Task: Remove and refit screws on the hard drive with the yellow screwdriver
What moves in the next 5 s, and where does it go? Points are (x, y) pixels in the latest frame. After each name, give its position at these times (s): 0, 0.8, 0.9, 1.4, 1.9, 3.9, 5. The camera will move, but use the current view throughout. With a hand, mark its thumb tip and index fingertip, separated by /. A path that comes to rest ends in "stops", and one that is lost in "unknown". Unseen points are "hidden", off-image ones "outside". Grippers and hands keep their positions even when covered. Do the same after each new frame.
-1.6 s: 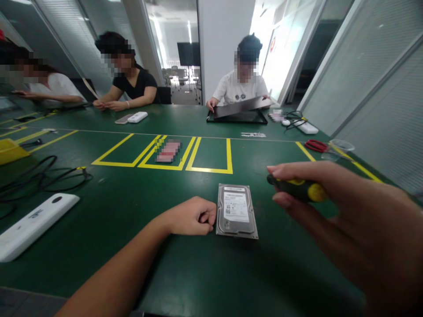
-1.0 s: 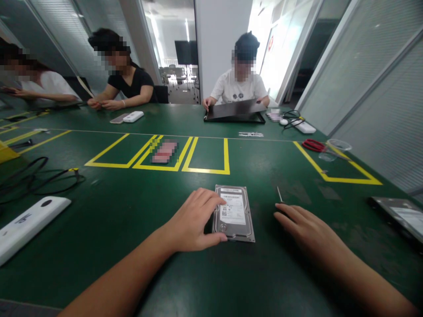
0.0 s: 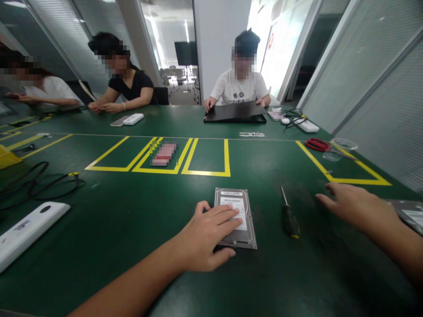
left hand: (233, 256)/(246, 223) (230, 255)/(246, 223) (230, 255)/(246, 223) (229, 256)/(245, 224) (229, 254)/(245, 223) (228, 255)/(245, 224) (228, 235)/(230, 233)
right hand: (318, 194)/(326, 192) (330, 177)/(334, 173) (330, 178)/(333, 174) (327, 176)/(335, 171) (327, 173)/(333, 170) (335, 176)/(334, 181) (237, 226)/(238, 234)

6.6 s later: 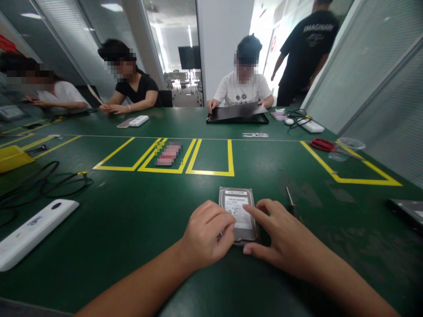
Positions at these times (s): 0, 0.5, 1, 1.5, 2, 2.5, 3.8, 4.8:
yellow and black screwdriver: (292, 207) (292, 207) (292, 207) (292, 207) (292, 207) (290, 193) stops
left hand: (231, 226)/(235, 226) (234, 227)/(239, 227) (240, 235)/(245, 235) (249, 243)/(254, 243) (249, 241)/(254, 242) (253, 240)/(255, 239) (256, 243)/(256, 247) (255, 243)/(253, 246)
right hand: (247, 245)/(243, 208) (256, 249)/(242, 209) (249, 246)/(240, 209) (250, 242)/(239, 208) (258, 245)/(244, 211) (275, 211)/(277, 212) (279, 214)/(278, 213) (285, 213)/(286, 210)

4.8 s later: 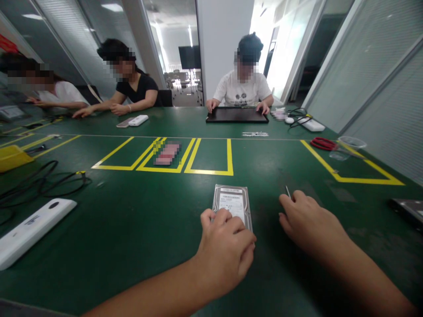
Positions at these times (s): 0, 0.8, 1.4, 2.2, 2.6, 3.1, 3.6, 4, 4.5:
left hand: (253, 243)/(251, 246) (253, 245)/(251, 247) (254, 245)/(251, 247) (255, 244)/(252, 241) (256, 241)/(255, 240) (254, 241)/(252, 243) (256, 245)/(250, 248) (254, 244)/(252, 241) (252, 242)/(252, 237)
right hand: (284, 213)/(285, 210) (283, 215)/(285, 210) (283, 215)/(285, 210) (288, 213)/(286, 207) (287, 213)/(286, 209) (286, 212)/(287, 209) (286, 211)/(287, 209) (287, 213)/(286, 209) (286, 189)/(292, 180)

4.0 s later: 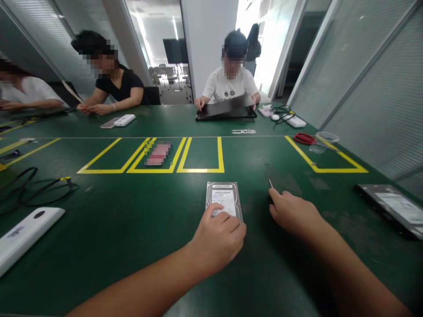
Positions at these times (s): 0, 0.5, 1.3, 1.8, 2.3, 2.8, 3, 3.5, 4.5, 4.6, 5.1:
yellow and black screwdriver: (271, 184) (273, 180) (280, 180) (276, 194) (268, 209) (268, 209) (269, 209) (269, 209) (269, 209) (269, 209) (264, 216)
left hand: (244, 232)/(242, 230) (242, 231)/(242, 227) (241, 234)/(240, 211) stops
right hand: (273, 203)/(272, 200) (270, 182)/(276, 174) (286, 175)/(292, 162) (275, 195)/(287, 171) (261, 215)/(271, 189) (260, 216)/(271, 191) (259, 214)/(271, 189) (260, 215)/(271, 189) (261, 214)/(272, 188) (260, 216)/(271, 189) (267, 219)/(268, 198)

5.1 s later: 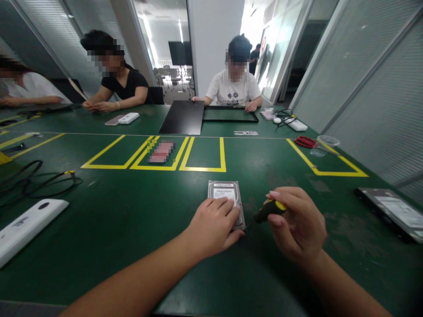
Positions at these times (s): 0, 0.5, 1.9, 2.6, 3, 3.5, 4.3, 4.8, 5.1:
yellow and black screwdriver: (266, 211) (262, 205) (259, 211) (249, 201) (241, 190) (244, 189) (244, 195) (244, 192) (244, 191)
silver hard drive with white label: (225, 203) (225, 204) (226, 204) (223, 199) (221, 195) stops
left hand: (242, 234)/(241, 211) (243, 234)/(239, 213) (244, 234)/(238, 214) (240, 225)/(235, 209) (237, 218)/(234, 204) stops
right hand: (268, 214)/(270, 193) (268, 199)/(260, 192) (263, 199)/(264, 199) (255, 192)/(252, 189) (233, 186)/(238, 185) (237, 188)/(242, 180) (245, 179)/(251, 179) (248, 181)/(244, 175) (248, 177)/(247, 171)

